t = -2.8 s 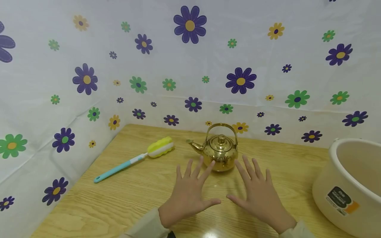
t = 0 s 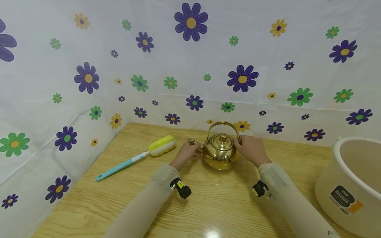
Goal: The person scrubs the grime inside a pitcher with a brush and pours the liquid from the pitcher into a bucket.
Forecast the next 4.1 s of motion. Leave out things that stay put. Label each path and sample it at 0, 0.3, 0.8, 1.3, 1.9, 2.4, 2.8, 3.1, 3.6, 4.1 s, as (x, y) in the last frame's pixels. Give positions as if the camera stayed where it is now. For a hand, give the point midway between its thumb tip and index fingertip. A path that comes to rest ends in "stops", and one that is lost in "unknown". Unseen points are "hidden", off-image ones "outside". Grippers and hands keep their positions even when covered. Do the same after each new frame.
gold metal teapot: (220, 153) (220, 154) (219, 157) (218, 163) (211, 167) stops
gold teapot lid: (222, 141) (222, 141) (221, 144) (220, 151) (213, 154) (210, 155) (210, 155) (211, 155) (211, 155) (208, 156)
left hand: (195, 143) (195, 144) (193, 147) (192, 154) (186, 156) (183, 157) (177, 156) (169, 151) (187, 142) (190, 143)
right hand: (229, 143) (230, 144) (231, 146) (231, 152) (225, 156) (221, 155) (219, 155) (221, 149) (216, 143) (200, 148)

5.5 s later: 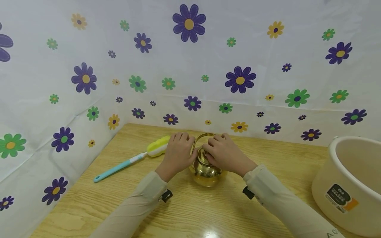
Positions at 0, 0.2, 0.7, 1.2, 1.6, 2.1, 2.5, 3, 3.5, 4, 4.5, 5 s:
gold teapot lid: (205, 156) (206, 155) (212, 149) (239, 152) (255, 158) (266, 164) (263, 167) (258, 170) (257, 172) stops
right hand: (199, 149) (200, 148) (207, 143) (230, 145) (245, 152) (256, 157) (253, 160) (249, 163) (247, 165) (247, 166) (244, 162) (242, 158)

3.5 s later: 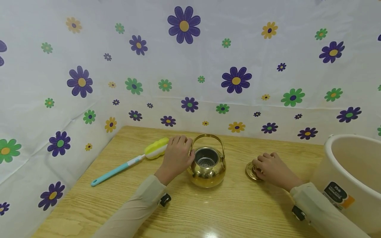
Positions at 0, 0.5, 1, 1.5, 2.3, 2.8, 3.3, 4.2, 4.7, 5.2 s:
right hand: (245, 165) (245, 165) (242, 162) (239, 158) (210, 152) (198, 162) (198, 167) (199, 165) (201, 163) (202, 161)

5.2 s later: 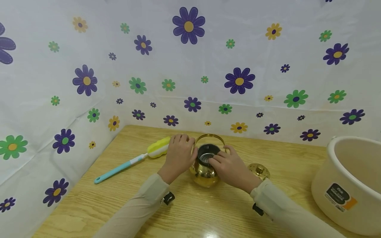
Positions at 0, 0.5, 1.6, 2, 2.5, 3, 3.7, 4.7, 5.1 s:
metal tea strainer cup: (208, 154) (209, 150) (253, 144) (259, 145) (257, 146) (259, 150) (261, 152) (263, 154) (263, 154)
right hand: (204, 160) (206, 155) (246, 148) (250, 148) (249, 148) (251, 151) (252, 155) (248, 151) (236, 149)

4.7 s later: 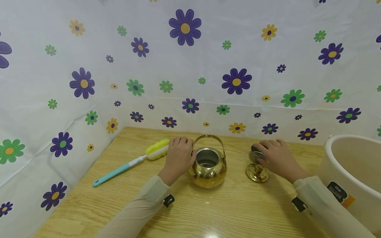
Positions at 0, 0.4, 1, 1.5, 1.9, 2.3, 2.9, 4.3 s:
left hand: (187, 145) (187, 145) (187, 146) (183, 148) (161, 152) (139, 156) (130, 162) (127, 162)
right hand: (246, 151) (234, 149) (217, 147) (215, 150) stops

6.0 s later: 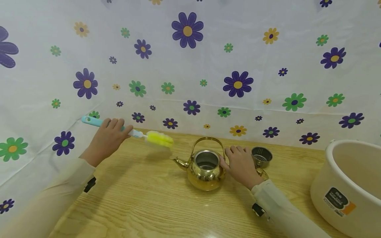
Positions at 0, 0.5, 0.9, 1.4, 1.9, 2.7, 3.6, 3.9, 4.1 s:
yellow sponge brush with blue handle: (130, 132) (129, 114) (157, 118) (181, 126) (187, 129) (196, 141) (195, 143) (193, 141) (194, 139)
left hand: (127, 130) (128, 115) (153, 118) (173, 125) (181, 128) (185, 139) (189, 141) stops

